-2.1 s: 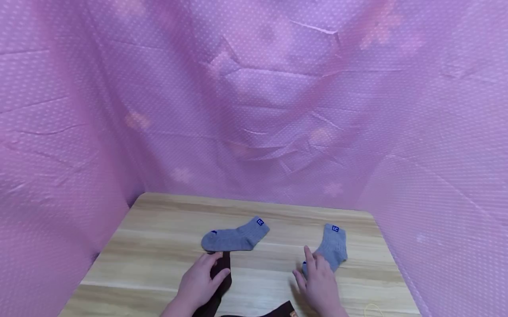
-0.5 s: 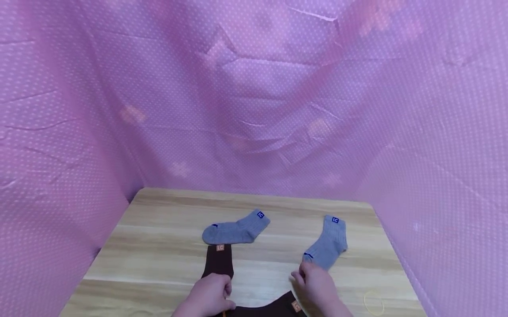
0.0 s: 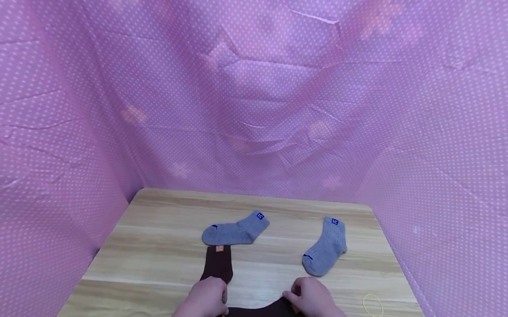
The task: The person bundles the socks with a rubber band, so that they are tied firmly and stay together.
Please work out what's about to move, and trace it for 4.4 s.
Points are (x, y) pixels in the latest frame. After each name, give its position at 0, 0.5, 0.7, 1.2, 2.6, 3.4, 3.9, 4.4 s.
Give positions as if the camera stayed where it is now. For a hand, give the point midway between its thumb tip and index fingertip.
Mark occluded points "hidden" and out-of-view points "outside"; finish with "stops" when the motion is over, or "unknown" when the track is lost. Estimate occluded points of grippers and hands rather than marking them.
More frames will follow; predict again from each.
brown sock with orange tag: (262, 313) (258, 316) outside outside outside outside outside outside
left hand: (219, 306) (214, 315) (213, 316) (214, 311) (220, 311) (210, 305) outside outside
right hand: (284, 295) (287, 301) (288, 303) (293, 304) (295, 315) (296, 316) outside outside

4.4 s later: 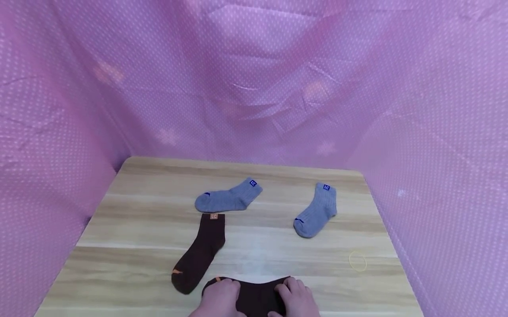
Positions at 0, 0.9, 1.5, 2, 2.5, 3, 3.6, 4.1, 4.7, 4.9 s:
brown sock with orange tag: (204, 249) (205, 252) (204, 255) (215, 251) (235, 249) (246, 253) (247, 252) (250, 249) stops
left hand: (236, 307) (183, 270) (180, 275) (191, 265) (211, 258) (221, 260) (216, 259) (215, 247) (216, 253) (214, 249)
right hand: (269, 299) (276, 287) (261, 262) (250, 255) (260, 250) (268, 235) (272, 239) (283, 241) stops

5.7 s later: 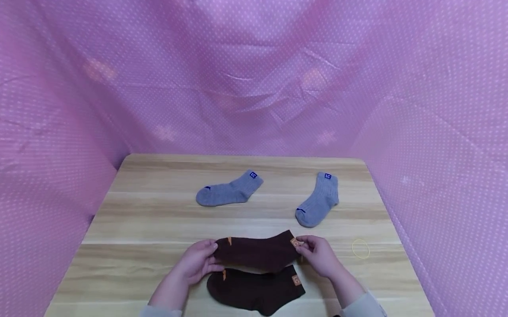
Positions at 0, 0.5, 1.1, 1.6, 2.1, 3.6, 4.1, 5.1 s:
brown sock with orange tag: (258, 253) (262, 279) (258, 289) (258, 290) (257, 288) stops
left hand: (217, 245) (214, 272) (210, 277) (210, 278) (210, 274) (207, 273) (209, 269) (258, 299)
right hand: (292, 242) (297, 267) (295, 279) (293, 282) (292, 286) (292, 285) (292, 283) (295, 257)

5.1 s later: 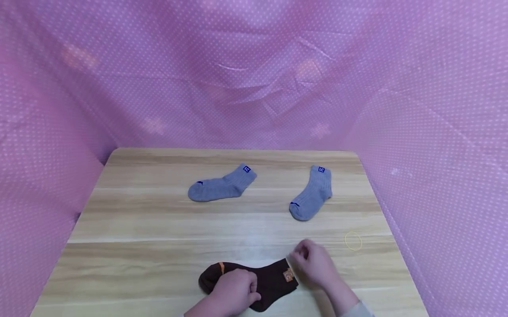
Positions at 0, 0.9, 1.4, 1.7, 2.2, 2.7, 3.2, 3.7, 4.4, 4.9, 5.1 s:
gray sock with blue logo: (314, 195) (313, 195) (304, 204) (296, 209) (282, 218) (276, 223) (269, 225) (273, 226) (274, 227) (271, 227) (266, 228)
left hand: (253, 295) (222, 262) (227, 252) (229, 250) (231, 246) (236, 246) (237, 247) (239, 247) (235, 245) (235, 228) (231, 229)
right hand: (289, 252) (295, 222) (283, 231) (272, 238) (258, 245) (250, 250) (266, 225) (294, 201) (296, 206) (296, 208) (291, 214)

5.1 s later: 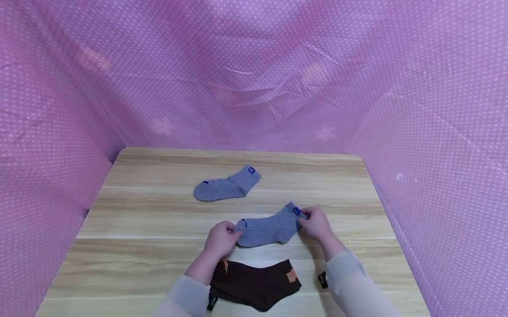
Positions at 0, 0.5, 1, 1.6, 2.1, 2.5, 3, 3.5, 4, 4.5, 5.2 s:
gray sock with blue logo: (271, 229) (265, 229) (263, 237) (257, 252) (251, 268) (251, 279) (251, 280) (250, 279) (253, 279) (246, 278) (246, 278)
left hand: (236, 230) (226, 227) (219, 225) (217, 236) (211, 257) (209, 265) (209, 268) (214, 257) (227, 281) (223, 242) (200, 190)
right hand: (296, 216) (294, 221) (296, 235) (294, 256) (291, 271) (288, 279) (288, 281) (289, 266) (285, 262) (292, 254) (291, 256)

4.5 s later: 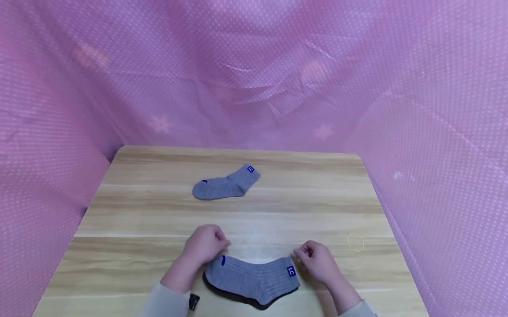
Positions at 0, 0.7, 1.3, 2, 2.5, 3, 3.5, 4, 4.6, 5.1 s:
gray sock with blue logo: (229, 185) (227, 187) (227, 191) (227, 192) (228, 194) (229, 196) (231, 198) (231, 201) (231, 205) (234, 209)
left hand: (223, 243) (199, 190) (203, 190) (197, 193) (200, 196) (200, 200) (195, 199) (195, 204) (198, 204) (202, 210)
right hand: (293, 253) (292, 256) (290, 244) (276, 218) (269, 198) (257, 189) (256, 188) (258, 193) (257, 197) (259, 200)

